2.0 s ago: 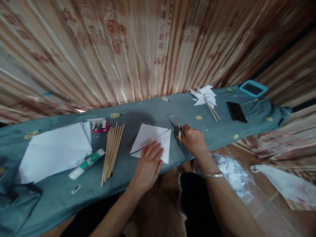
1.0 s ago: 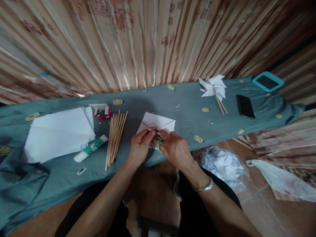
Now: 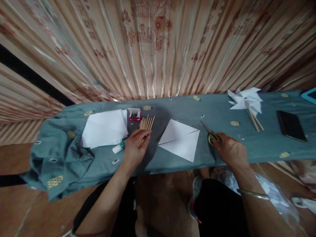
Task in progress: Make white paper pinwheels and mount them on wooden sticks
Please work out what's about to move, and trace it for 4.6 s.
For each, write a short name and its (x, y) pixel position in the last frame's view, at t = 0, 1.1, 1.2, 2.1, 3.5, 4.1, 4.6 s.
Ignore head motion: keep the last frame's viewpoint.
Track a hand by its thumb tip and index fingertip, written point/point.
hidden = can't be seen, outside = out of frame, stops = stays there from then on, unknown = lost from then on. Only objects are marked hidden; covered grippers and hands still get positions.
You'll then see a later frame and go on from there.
green and white glue stick: (122, 145) (164, 148) (169, 148) (193, 128) (186, 130) stops
left hand: (149, 136)/(152, 133) (165, 150)/(167, 148) (170, 150)/(172, 147) (177, 143)/(180, 140) (180, 147)/(182, 143) stops
right hand: (214, 140)/(216, 136) (171, 148)/(164, 142) (173, 146)/(166, 142) (189, 130)/(190, 130) (181, 135)/(183, 133) stops

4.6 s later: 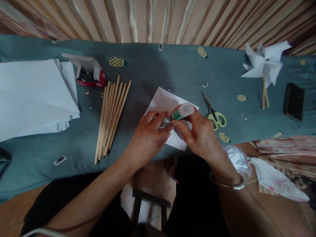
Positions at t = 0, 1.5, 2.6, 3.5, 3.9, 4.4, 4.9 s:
green and white glue stick: (180, 113) (170, 125) (68, 133) (64, 136) stops
white paper square with diagonal slits: (168, 118) (172, 120) (172, 120) (172, 118) (171, 113) (170, 112) (169, 112)
left hand: (168, 132)/(173, 126) (149, 142)/(154, 108) (76, 137)/(79, 122) (166, 145)/(170, 137) (166, 140)/(170, 139) (167, 142)/(177, 132) (164, 142)/(172, 133)
right hand: (173, 120)/(174, 114) (163, 136)/(165, 126) (198, 132)/(188, 124) (188, 150)/(179, 133) (183, 143)/(180, 135) (178, 128)/(175, 130) (177, 128)/(174, 127)

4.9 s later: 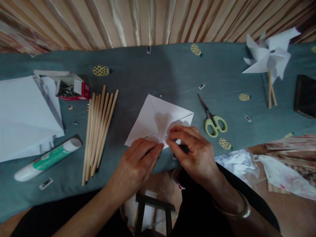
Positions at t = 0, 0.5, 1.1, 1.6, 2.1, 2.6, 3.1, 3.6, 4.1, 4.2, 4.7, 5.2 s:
white paper square with diagonal slits: (159, 124) (160, 124) (160, 124) (160, 125) (160, 125) (159, 126) (162, 129) (156, 134) (148, 137) (146, 144) (142, 146) (141, 146)
left hand: (157, 155)/(165, 146) (158, 153)/(164, 144) (159, 152)/(164, 145) (159, 153)/(165, 146) (159, 154)/(164, 146) (159, 153)/(165, 146) (157, 154)/(165, 145) (144, 154)/(155, 146) (135, 154)/(148, 143) (132, 156)/(143, 145) (149, 174)/(152, 164) (146, 172)/(150, 164)
right hand: (170, 140)/(166, 139) (171, 142)/(163, 136) (171, 142)/(162, 133) (171, 142)/(162, 133) (167, 142)/(158, 134) (172, 144)/(166, 126) (192, 152)/(179, 136) (183, 158)/(175, 149) (183, 142)/(178, 134) (180, 151)/(174, 147) (178, 148)/(172, 137) (178, 155)/(161, 145)

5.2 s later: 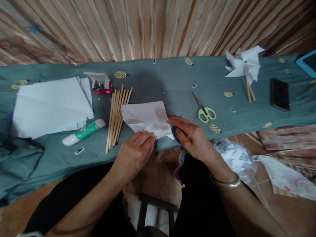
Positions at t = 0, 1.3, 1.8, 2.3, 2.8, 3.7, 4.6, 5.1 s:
white paper square with diagonal slits: (150, 122) (159, 122) stops
left hand: (153, 144)/(156, 139) (156, 142)/(160, 135) (157, 138)/(162, 132) (158, 136)/(162, 132) (157, 136)/(160, 133) (158, 136)/(160, 134) (158, 139)/(159, 135) (157, 139)/(160, 135)
right hand: (177, 131)/(165, 124) (165, 132)/(163, 126) (166, 129)/(163, 126) (168, 131)/(159, 128) (166, 132)/(158, 127) (163, 130)/(160, 125) (165, 128)/(159, 126) (170, 127)/(159, 124)

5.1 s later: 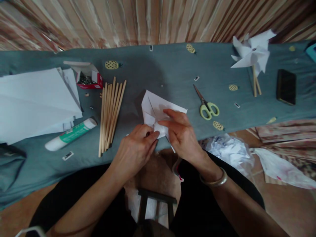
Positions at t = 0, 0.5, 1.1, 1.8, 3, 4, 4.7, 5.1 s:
left hand: (155, 140)/(158, 135) (154, 140)/(158, 134) (154, 140)/(158, 135) (147, 132)/(155, 127) (158, 145)/(160, 140) (157, 150)/(164, 142) stops
right hand: (169, 126)/(157, 122) (171, 127)/(159, 123) (177, 116)/(169, 105) (183, 115)/(181, 119) (190, 133)/(176, 127) (166, 133)/(164, 127) (165, 133)/(160, 134) (164, 133)/(159, 135)

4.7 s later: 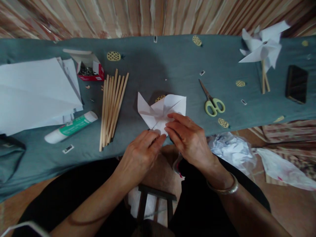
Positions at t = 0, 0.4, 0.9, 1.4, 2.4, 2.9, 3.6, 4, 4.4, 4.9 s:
left hand: (160, 145)/(167, 138) (160, 145)/(166, 138) (161, 145)/(166, 137) (159, 145)/(165, 138) (159, 144)/(164, 137) (159, 144)/(163, 138) (160, 140)/(162, 138) (160, 140)/(164, 137) (156, 137)/(163, 131) (153, 132)/(160, 123)
right hand: (168, 129)/(163, 129) (168, 129)/(162, 131) (167, 129)/(161, 127) (168, 130)/(156, 119) (167, 130)/(158, 120) (168, 131)/(158, 121) (169, 129)/(157, 119) (187, 101)/(181, 88) (186, 101)/(180, 95) (192, 112)/(191, 100)

